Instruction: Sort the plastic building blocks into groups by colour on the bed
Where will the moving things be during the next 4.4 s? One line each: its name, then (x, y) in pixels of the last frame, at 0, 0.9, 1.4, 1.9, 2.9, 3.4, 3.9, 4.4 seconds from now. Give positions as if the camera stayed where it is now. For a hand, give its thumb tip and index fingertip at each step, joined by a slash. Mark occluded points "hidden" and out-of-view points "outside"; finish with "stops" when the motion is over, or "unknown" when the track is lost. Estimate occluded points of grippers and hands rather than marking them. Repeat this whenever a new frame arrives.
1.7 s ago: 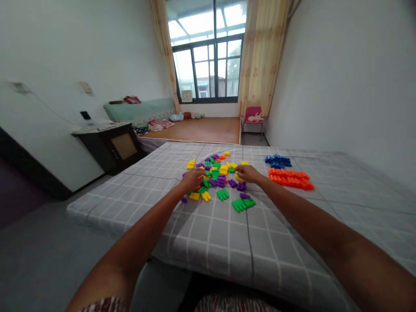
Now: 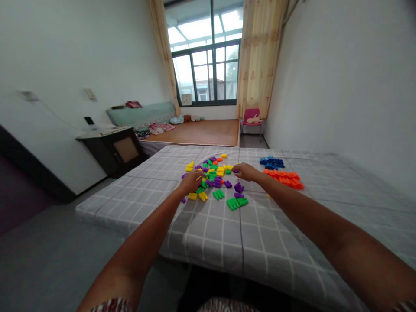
yellow building block: hidden (222, 173) (265, 182) (291, 193) stops
left hand: (201, 179)/(206, 177) (227, 178)/(229, 176) (247, 189)/(246, 184) (210, 180)/(213, 177) (183, 173)/(188, 171) (190, 179)/(194, 177) (180, 175)/(184, 171) (183, 174)/(187, 169)
right hand: (237, 174)/(231, 170) (227, 173)/(223, 178) (268, 189)/(263, 176) (296, 198)/(292, 190) (230, 164)/(226, 164) (208, 175)/(205, 175) (191, 169)/(186, 165) (209, 173)/(206, 167)

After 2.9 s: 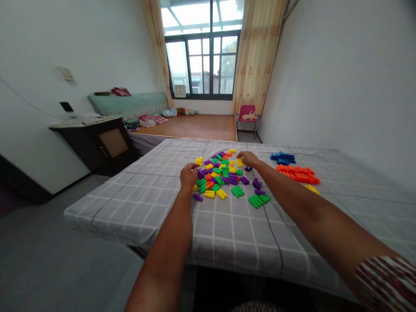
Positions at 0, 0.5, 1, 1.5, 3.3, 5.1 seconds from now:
left hand: (195, 168)/(200, 166) (202, 175)/(206, 173) (190, 171)/(194, 166) (193, 169)/(197, 164) (288, 184)/(292, 179) (295, 193)/(292, 179)
right hand: (243, 159)/(237, 159) (221, 171)/(216, 170) (201, 164)/(195, 159) (223, 168)/(219, 161) (320, 190)/(317, 190) (315, 190)/(311, 181)

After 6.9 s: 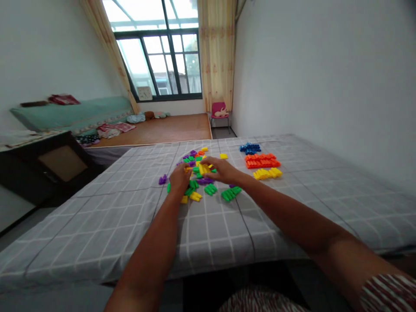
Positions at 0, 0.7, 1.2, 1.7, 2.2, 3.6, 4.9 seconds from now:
yellow building block: (203, 169) (271, 181) (272, 181) (274, 180) hidden (274, 178) (274, 178)
right hand: (205, 175)/(199, 164) (272, 187)/(268, 180) (278, 185)/(273, 181) (279, 177)/(277, 179) (256, 181)/(253, 184) (203, 165)/(199, 164) (287, 159)/(293, 160)

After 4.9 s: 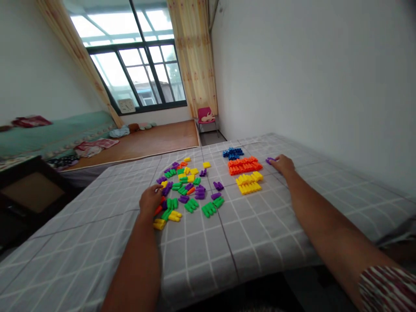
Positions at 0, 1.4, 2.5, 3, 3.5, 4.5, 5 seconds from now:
purple building block: hidden (201, 190) hidden (277, 160) stops
left hand: (161, 189)/(162, 187) (169, 189)/(173, 186) (168, 190)/(172, 186) (168, 190)/(171, 187) (168, 188)/(171, 185) (153, 194)/(158, 190) (155, 195)/(162, 191)
right hand: (270, 161)/(276, 160) (198, 188)/(201, 189) unknown

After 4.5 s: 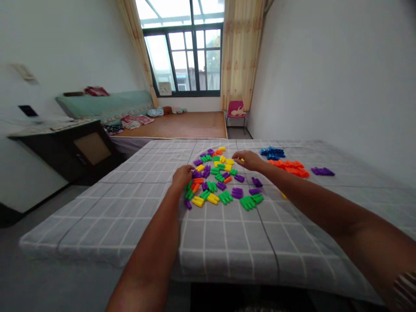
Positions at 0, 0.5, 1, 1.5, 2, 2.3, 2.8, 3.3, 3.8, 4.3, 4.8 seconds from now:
green building block: hidden hidden hidden hidden hidden hidden (215, 173) (268, 175) (331, 178) (326, 181) (327, 185)
right hand: (235, 161)/(232, 157) (218, 165)/(220, 166) unknown

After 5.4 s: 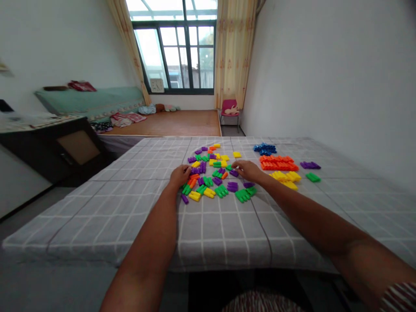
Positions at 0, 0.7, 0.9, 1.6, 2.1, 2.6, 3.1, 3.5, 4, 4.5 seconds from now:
green building block: hidden hidden hidden (221, 164) (219, 170) (326, 163) (320, 173) (319, 174) (317, 174) (315, 173)
right hand: (237, 169)/(232, 167) (217, 167)/(215, 163) (219, 165)/(220, 161) (219, 168)/(217, 165) (217, 176)/(218, 170) (323, 165)/(316, 159) (327, 181)/(316, 168) (309, 177)/(306, 170) (322, 178)/(315, 170) (329, 172)/(324, 165)

